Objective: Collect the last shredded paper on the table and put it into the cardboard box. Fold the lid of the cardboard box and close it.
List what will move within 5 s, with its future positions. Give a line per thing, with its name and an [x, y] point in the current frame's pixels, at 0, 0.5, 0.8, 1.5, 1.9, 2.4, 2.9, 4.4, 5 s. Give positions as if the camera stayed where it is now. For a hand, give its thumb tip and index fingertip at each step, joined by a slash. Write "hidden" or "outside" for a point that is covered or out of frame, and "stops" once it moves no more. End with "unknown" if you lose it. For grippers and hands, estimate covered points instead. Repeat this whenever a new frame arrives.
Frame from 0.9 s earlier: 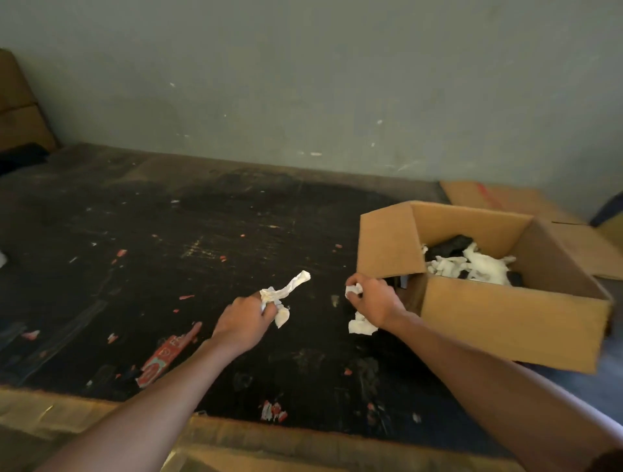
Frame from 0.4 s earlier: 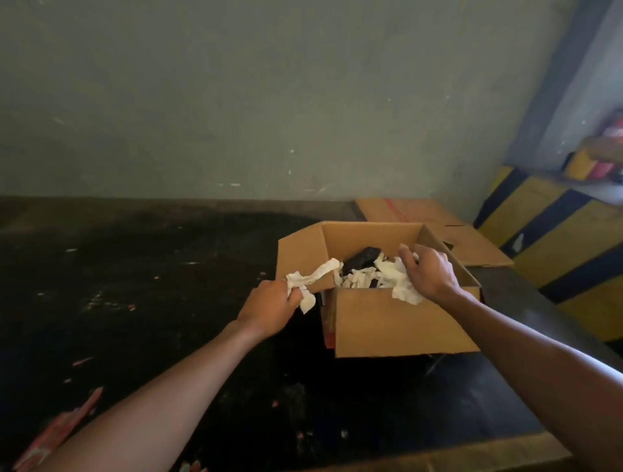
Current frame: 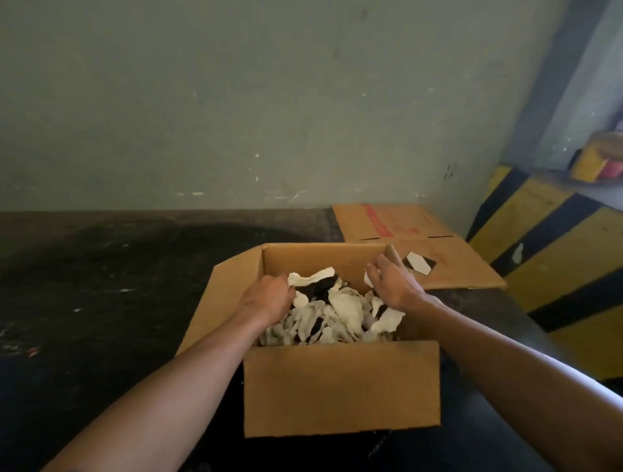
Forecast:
long twisted white paper scrap: [305, 282] [287, 293] [287, 293] hidden hidden hidden hidden hidden hidden
crumpled white paper scrap: [386, 313] [363, 285] [363, 285] [363, 285] [363, 285] [363, 285] hidden hidden hidden
brown cardboard box with flaps: [333, 336] [333, 336] [333, 336] [333, 336] [333, 336] [334, 338] [328, 341] [359, 341] [345, 333]
left hand: [294, 282]/[288, 286] [331, 316]/[318, 294] [332, 335]/[328, 310] [330, 323]/[325, 304] [266, 317]/[276, 292] [215, 331]/[204, 326] [167, 318]/[156, 301] [252, 296]/[245, 306] [300, 301]/[264, 289]
right hand: [368, 264]/[373, 278] [350, 286]/[346, 281] [339, 325]/[339, 303] [358, 295]/[350, 282] [437, 329]/[446, 343] [490, 306]/[508, 310] [388, 340]/[381, 324] [445, 316]/[438, 306] [400, 250]/[397, 263]

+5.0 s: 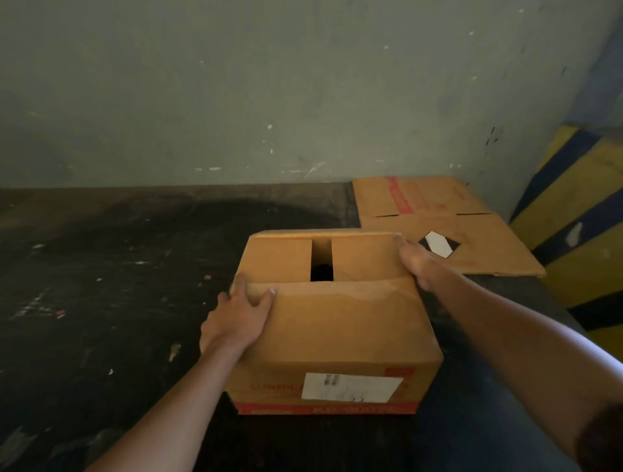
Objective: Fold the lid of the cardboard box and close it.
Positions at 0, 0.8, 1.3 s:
left hand: [272, 285]/[241, 271] [268, 285]/[220, 261] [262, 292]/[248, 272]
right hand: [398, 231]/[400, 245] [399, 246]/[391, 236] [378, 297]/[390, 270]

